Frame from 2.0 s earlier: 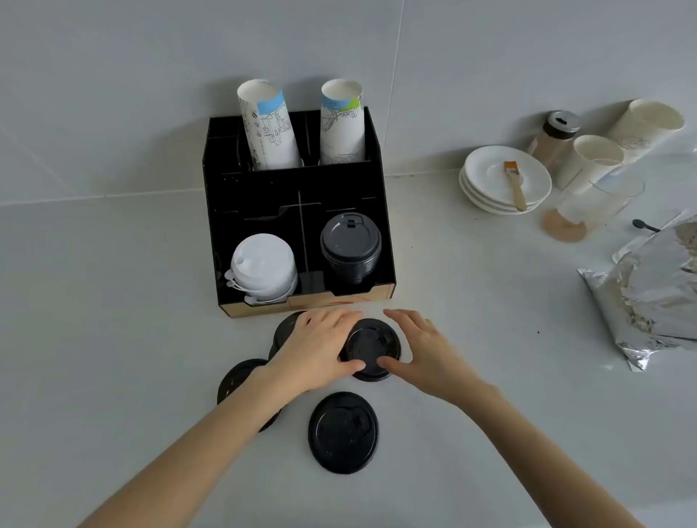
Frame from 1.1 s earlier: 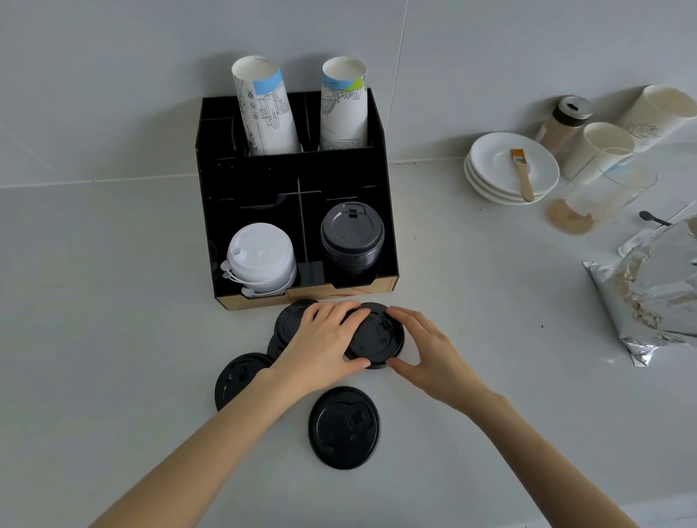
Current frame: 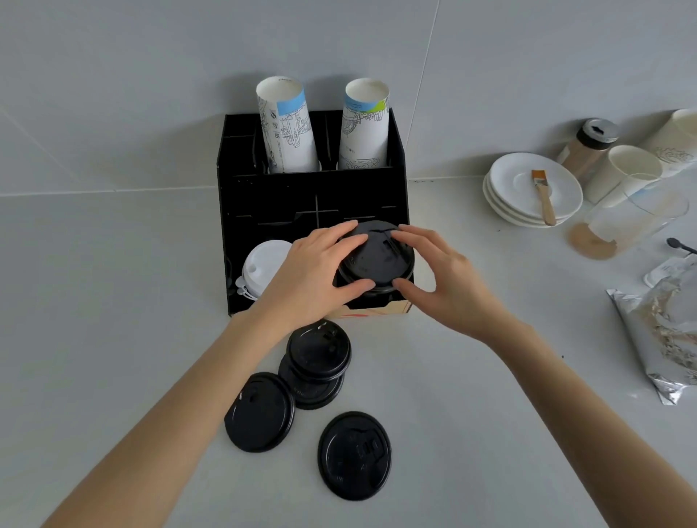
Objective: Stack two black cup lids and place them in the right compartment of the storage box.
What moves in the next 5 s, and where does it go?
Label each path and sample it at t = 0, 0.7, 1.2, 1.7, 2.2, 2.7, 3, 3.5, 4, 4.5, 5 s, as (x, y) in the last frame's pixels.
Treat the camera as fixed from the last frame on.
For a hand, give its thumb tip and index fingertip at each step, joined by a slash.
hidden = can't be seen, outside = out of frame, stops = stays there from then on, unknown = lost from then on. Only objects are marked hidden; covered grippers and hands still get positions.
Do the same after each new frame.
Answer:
black cup lid: (319, 348) (319, 348) (319, 348) (319, 348) (316, 350) (322, 348) (328, 344) (352, 280) (367, 241) stops
left hand: (372, 282)/(363, 233) (362, 270)/(357, 227) (359, 270)/(353, 224) (327, 308)/(324, 262) (310, 371)/(301, 323) (315, 373)/(306, 325) (326, 378)/(315, 323) (346, 314)/(333, 258) (357, 270)/(348, 225) (361, 269)/(353, 227) (346, 277)/(339, 235)
right hand: (395, 276)/(391, 231) (382, 267)/(380, 229) (385, 269)/(384, 227) (374, 307)/(371, 263) (333, 373)/(338, 323) (336, 368)/(339, 324) (345, 368)/(344, 324) (372, 305)/(369, 261) (386, 264)/(382, 227) (387, 268)/(386, 234) (390, 271)/(391, 231)

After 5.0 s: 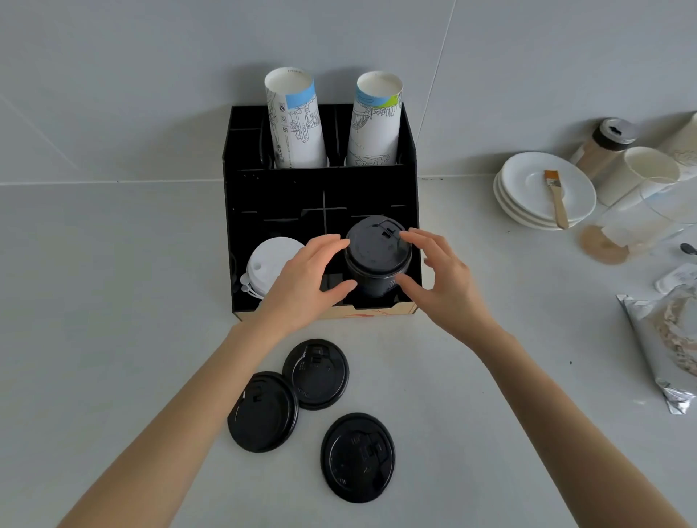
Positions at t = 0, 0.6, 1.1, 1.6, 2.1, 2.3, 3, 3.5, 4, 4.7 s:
black cup lid: (262, 412) (262, 412) (262, 412) (260, 415) (262, 399) (281, 367) (369, 238) (378, 244) stops
left hand: (354, 278)/(347, 235) (303, 344)/(297, 301) (265, 411)/(253, 358) (252, 458)/(242, 379) (255, 438)/(247, 359) (280, 402)/(265, 326) (359, 263)/(351, 209) (369, 266)/(364, 219) (360, 271)/(354, 221) (301, 379)/(297, 330)
right hand: (399, 273)/(401, 233) (379, 322)/(378, 284) (300, 401)/(289, 357) (279, 431)/(264, 380) (284, 416)/(272, 364) (303, 385)/(294, 334) (388, 264)/(387, 219) (394, 267)/(396, 228) (393, 272)/(396, 227) (338, 384)/(333, 335)

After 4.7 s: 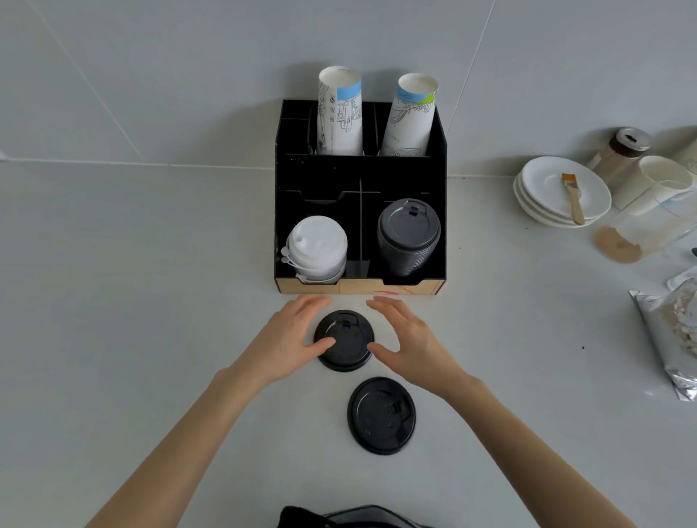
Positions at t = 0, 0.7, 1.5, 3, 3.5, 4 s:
black cup lid: (344, 341) (346, 338) (392, 245) (410, 220) stops
left hand: (335, 337)/(333, 295) (335, 354)/(333, 313) (374, 265)/(375, 221) (394, 236)/(395, 203) (376, 272)/(382, 237) (377, 392)/(374, 340)
right hand: (368, 343)/(366, 300) (361, 354)/(359, 315) (411, 268)/(412, 228) (423, 241)/(426, 209) (431, 283)/(436, 244) (398, 411)/(400, 353)

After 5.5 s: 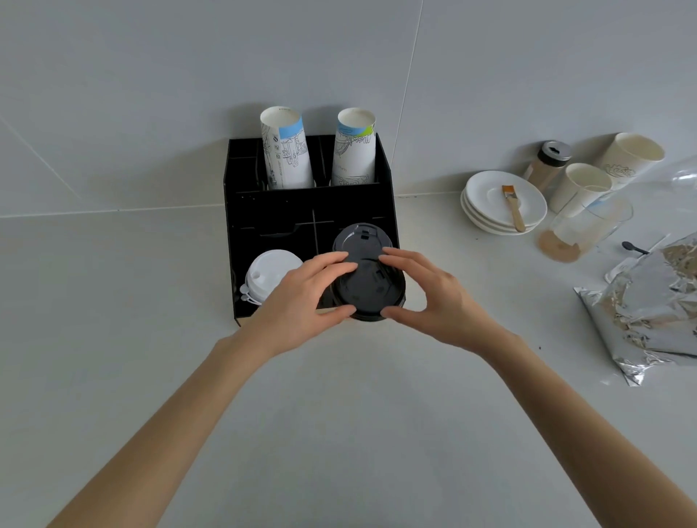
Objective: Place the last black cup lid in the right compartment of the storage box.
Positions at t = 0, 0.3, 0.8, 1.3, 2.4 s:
black cup lid: (368, 288) (365, 254) (361, 245) (366, 250) (368, 247)
left hand: (358, 306)/(357, 261) (351, 272)/(353, 231) (356, 261)/(354, 226) (360, 266)/(359, 229) (358, 262)/(354, 226)
right hand: (382, 308)/(379, 256) (378, 273)/(375, 226) (371, 260)/(370, 222) (377, 265)/(377, 229) (374, 264)/(381, 228)

